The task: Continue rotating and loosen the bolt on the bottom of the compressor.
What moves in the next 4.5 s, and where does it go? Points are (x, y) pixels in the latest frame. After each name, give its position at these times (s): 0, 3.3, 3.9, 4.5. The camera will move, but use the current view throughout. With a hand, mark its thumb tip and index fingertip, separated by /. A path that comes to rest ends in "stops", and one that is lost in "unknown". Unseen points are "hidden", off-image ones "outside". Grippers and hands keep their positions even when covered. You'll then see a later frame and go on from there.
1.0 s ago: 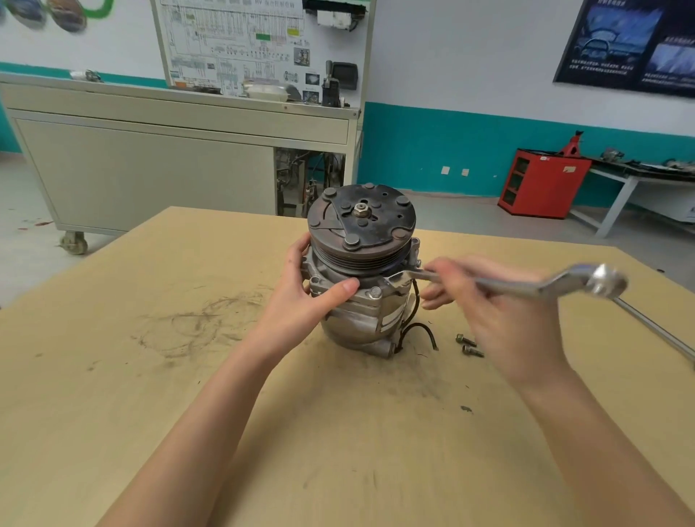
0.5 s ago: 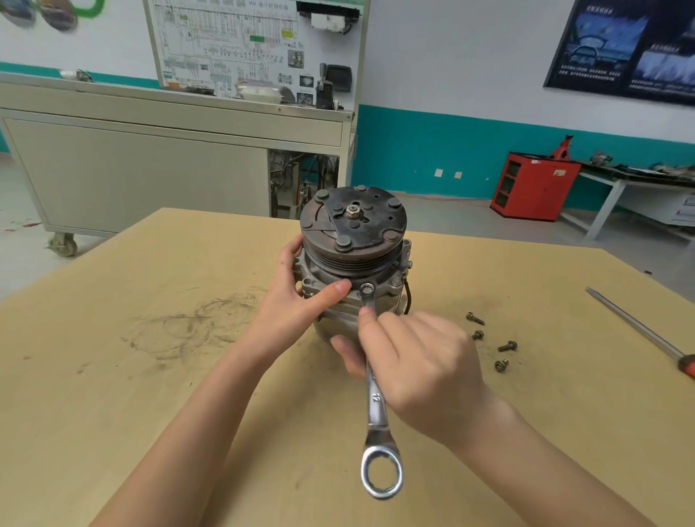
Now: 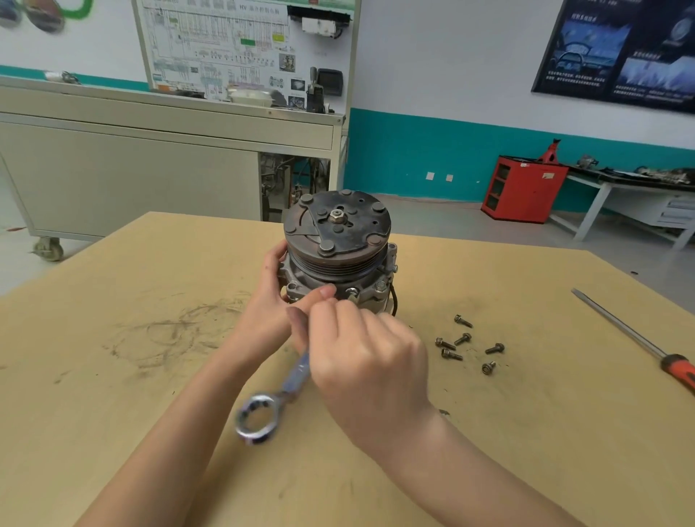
silver offset ring wrench: (305, 364) hidden (370, 387) (447, 302)

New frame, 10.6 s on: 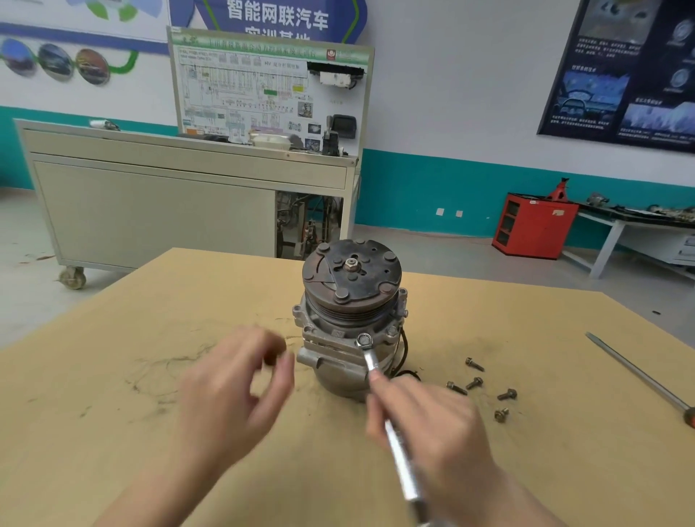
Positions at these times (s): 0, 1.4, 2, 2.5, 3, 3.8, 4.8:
silver offset ring wrench: hidden (447, 330) (394, 443) (347, 442) (455, 326) (349, 440) (419, 414)

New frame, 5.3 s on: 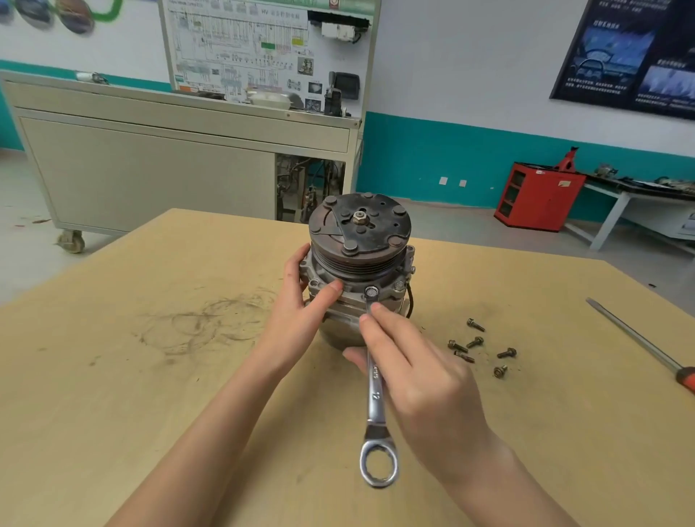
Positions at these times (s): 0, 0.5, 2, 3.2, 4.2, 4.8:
silver offset ring wrench: (376, 382) (448, 273) (457, 270) (462, 259) (450, 275) (441, 335)
right hand: (360, 335)/(371, 315) (432, 270)/(419, 264) (439, 253)/(417, 253) (438, 232)/(410, 256) (428, 262)/(410, 268) (398, 310)/(396, 298)

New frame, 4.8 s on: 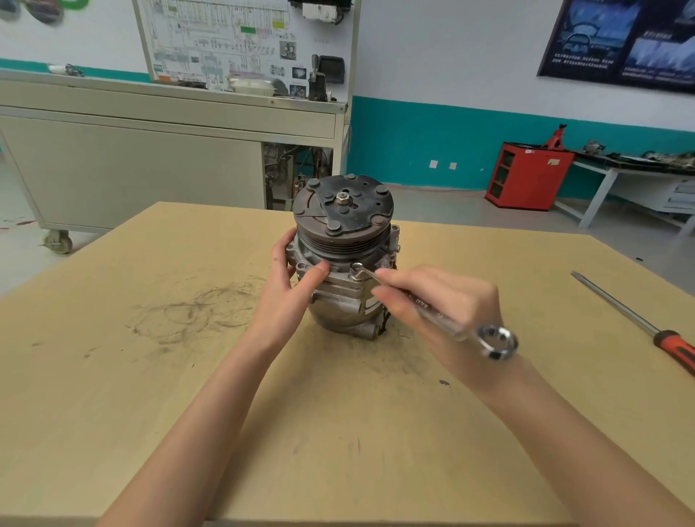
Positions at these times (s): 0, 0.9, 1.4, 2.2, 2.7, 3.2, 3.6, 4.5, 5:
silver offset ring wrench: (424, 306) (471, 275) (385, 333) (343, 354) (341, 349) (339, 344) (424, 336) (367, 342) (386, 345)
right hand: (381, 284)/(380, 274) (437, 241)/(408, 256) (346, 297)/(369, 286) (341, 300)/(345, 305) unknown

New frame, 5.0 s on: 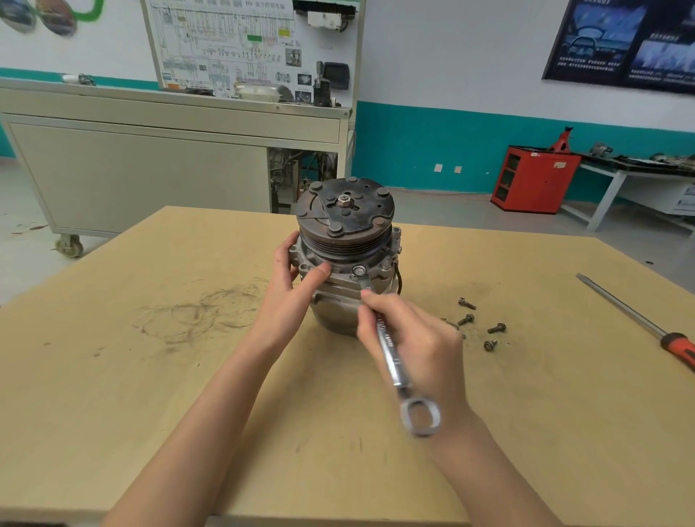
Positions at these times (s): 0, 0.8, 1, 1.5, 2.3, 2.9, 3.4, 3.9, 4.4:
silver offset ring wrench: (387, 344) (491, 235) (400, 322) (387, 352) (357, 358) (450, 268) (452, 221) (377, 337) (444, 316)
right hand: (365, 305)/(361, 304) (442, 222)/(439, 233) (364, 289)/(380, 270) (361, 302)/(371, 297) (344, 310)/(354, 305) (419, 264)/(406, 256) (435, 213)/(414, 225) (355, 298)/(372, 283) (404, 296)/(390, 288)

